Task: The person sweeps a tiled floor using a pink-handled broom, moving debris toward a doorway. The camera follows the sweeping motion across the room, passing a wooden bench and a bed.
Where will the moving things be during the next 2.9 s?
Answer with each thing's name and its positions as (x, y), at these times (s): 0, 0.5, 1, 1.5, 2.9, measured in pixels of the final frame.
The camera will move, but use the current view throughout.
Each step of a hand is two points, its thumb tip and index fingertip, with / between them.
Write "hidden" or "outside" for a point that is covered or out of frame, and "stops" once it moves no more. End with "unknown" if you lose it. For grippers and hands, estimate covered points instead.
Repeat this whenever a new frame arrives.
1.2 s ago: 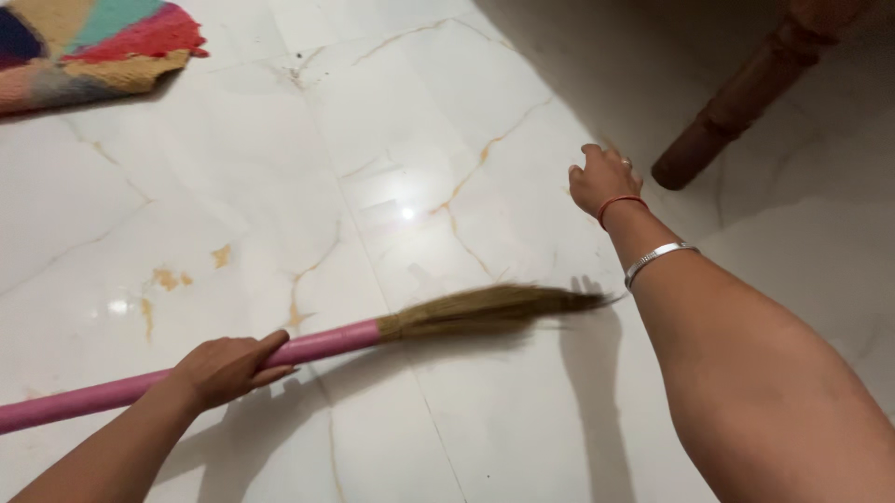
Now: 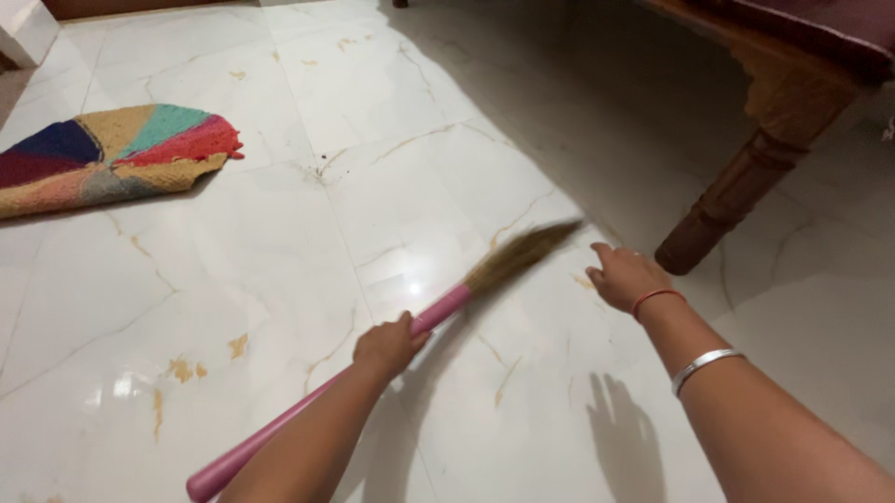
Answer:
pink-handled grass broom: (424, 320) (394, 246) (544, 226) (444, 245) (461, 195)
left hand: (429, 336)/(406, 329) (403, 238)/(401, 252) (403, 244)/(387, 243) (374, 283)/(361, 268) (341, 214)/(355, 186)
right hand: (590, 270)/(595, 249) (450, 254)/(453, 264) (533, 243)/(542, 235) (445, 273)/(452, 257) (463, 209)/(469, 191)

